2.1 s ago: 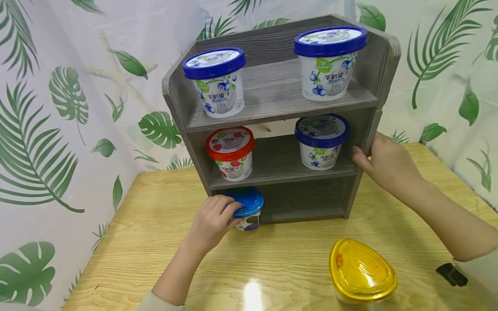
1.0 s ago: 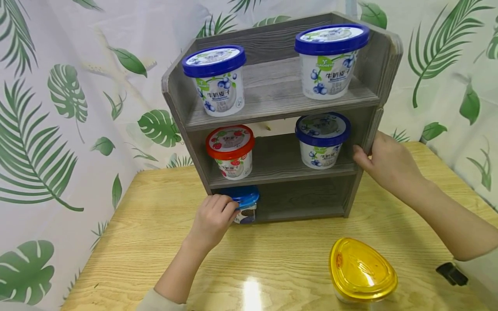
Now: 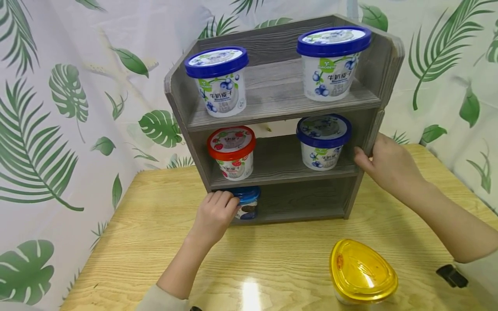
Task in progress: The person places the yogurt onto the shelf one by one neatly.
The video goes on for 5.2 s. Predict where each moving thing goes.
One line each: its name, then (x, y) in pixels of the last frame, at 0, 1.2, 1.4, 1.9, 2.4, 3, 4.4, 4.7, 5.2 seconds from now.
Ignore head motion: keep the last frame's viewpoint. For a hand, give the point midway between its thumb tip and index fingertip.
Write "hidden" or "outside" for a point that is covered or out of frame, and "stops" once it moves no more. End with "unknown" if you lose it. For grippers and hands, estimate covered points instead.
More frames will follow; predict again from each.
left hand: (248, 198) (262, 208) (268, 210) (280, 221) (289, 227) (311, 241) (363, 284) (369, 285) (366, 280)

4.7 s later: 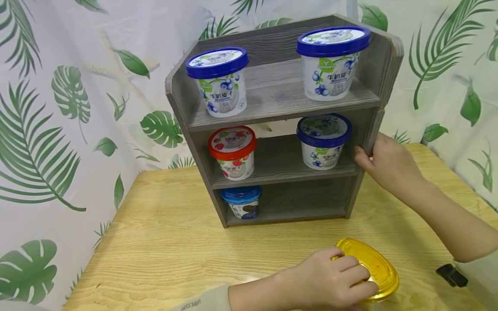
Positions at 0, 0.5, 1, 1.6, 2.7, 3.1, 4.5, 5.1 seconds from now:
yogurt cup with yellow triangular lid: (364, 273) (364, 271) (363, 267) (357, 263) (331, 243) (329, 236) (326, 207) (325, 204)
left hand: (369, 284) (367, 279) (363, 269) (356, 267) (333, 245) (332, 242) (328, 209) (326, 204)

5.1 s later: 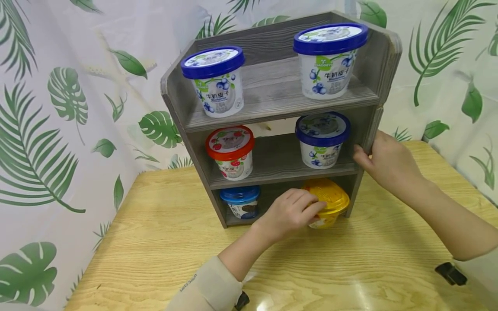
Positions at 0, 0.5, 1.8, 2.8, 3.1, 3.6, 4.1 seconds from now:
yogurt cup with yellow triangular lid: (324, 203) (324, 202) (323, 200) (321, 196) (321, 195) stops
left hand: (325, 203) (323, 202) (321, 201) (322, 196) stops

